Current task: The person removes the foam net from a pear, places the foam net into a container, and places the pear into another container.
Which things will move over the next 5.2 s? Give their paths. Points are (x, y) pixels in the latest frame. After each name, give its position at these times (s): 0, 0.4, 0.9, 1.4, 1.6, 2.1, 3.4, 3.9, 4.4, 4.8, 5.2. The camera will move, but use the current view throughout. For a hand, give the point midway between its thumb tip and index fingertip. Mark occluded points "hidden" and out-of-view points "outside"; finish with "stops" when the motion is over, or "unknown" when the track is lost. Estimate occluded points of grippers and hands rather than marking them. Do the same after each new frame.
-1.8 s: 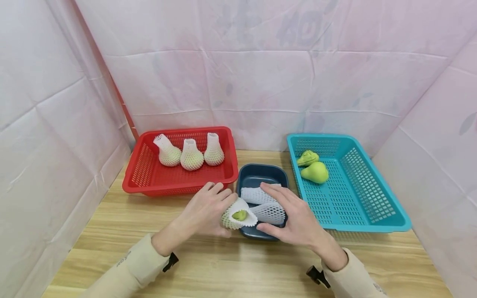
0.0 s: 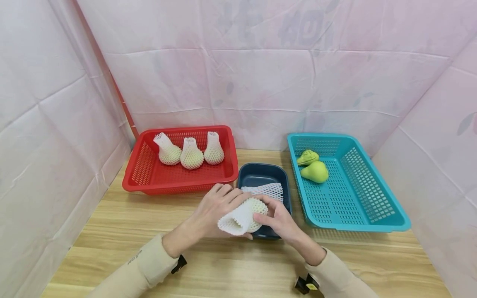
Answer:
wrinkled green pear: (253, 213) (256, 210) (259, 204) (257, 202) (256, 203) (254, 205) (246, 209) stops
white foam net: (244, 216) (247, 214) (252, 206) (251, 203) (252, 203) (251, 205) (244, 210) (243, 210) stops
left hand: (259, 219) (248, 218) (254, 217) (260, 212) (261, 212) (258, 209) (252, 211) (252, 213) (253, 215) stops
right hand: (256, 210) (263, 207) (268, 201) (265, 202) (263, 203) (260, 205) (269, 207) (276, 202) (265, 211) (262, 212) (261, 212)

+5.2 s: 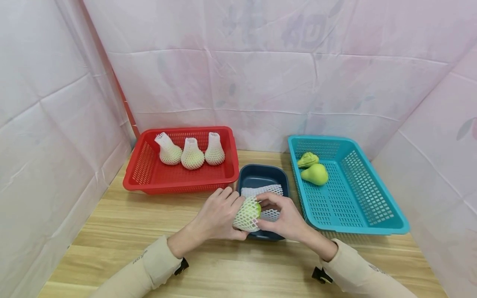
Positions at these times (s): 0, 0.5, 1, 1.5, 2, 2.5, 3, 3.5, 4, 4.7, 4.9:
wrinkled green pear: (249, 213) (250, 213) (255, 212) (261, 212) (271, 210) (287, 207) (300, 209) (305, 210) (306, 210) (308, 208) (310, 207)
white foam net: (245, 214) (246, 215) (246, 214) (246, 213) (245, 213) (247, 209) (257, 195) (267, 187) (269, 193) (269, 199) (267, 200)
left hand: (254, 218) (254, 218) (254, 218) (254, 217) (250, 216) (249, 210) (261, 197) (272, 189) (276, 194) (278, 201) (275, 201)
right hand: (261, 213) (263, 213) (267, 212) (274, 211) (288, 208) (306, 208) (320, 210) (326, 211) (326, 210) (329, 209) (330, 208)

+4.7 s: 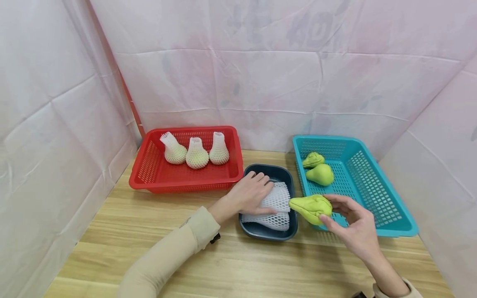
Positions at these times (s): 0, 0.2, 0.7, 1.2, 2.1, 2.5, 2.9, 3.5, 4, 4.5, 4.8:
wrinkled green pear: (313, 209) (314, 207) (313, 204) (313, 200) (330, 186) (332, 187) (329, 189) (326, 190) stops
left hand: (282, 201) (279, 201) (264, 203) (251, 203) (238, 206) unknown
right hand: (334, 210) (335, 208) (333, 205) (331, 200) (341, 189) (340, 191) (339, 193) (340, 195) (340, 195) (335, 189) (333, 191)

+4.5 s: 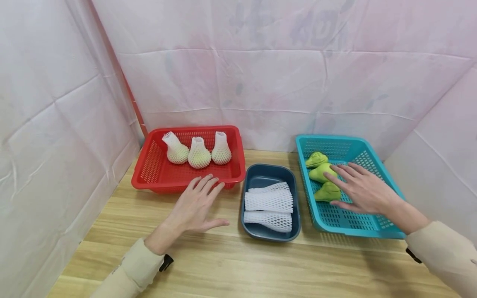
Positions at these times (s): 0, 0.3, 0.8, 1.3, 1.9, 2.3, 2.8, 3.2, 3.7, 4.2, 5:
left hand: (233, 204) (229, 201) (225, 199) (218, 196) (198, 177) (190, 163) (175, 149) (170, 145) (170, 148) (175, 148) (181, 148)
right hand: (339, 191) (337, 192) (329, 199) (324, 205) (326, 209) (327, 211) (328, 213) stops

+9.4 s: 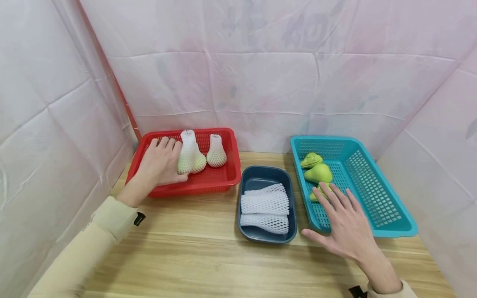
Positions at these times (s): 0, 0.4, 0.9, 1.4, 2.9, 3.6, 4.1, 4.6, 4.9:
pear wrapped in white foam net: (186, 155) (194, 163) (207, 173) (223, 183) (250, 203) (253, 203) (258, 203) (262, 206) (263, 207)
left hand: (188, 161) (196, 169) (209, 178) (227, 190) (255, 212) (259, 211) (251, 207) (253, 212) (260, 215)
right hand: (317, 212) (313, 208) (301, 203) (291, 199) (270, 202) (265, 204) (272, 204) (274, 207) (273, 208)

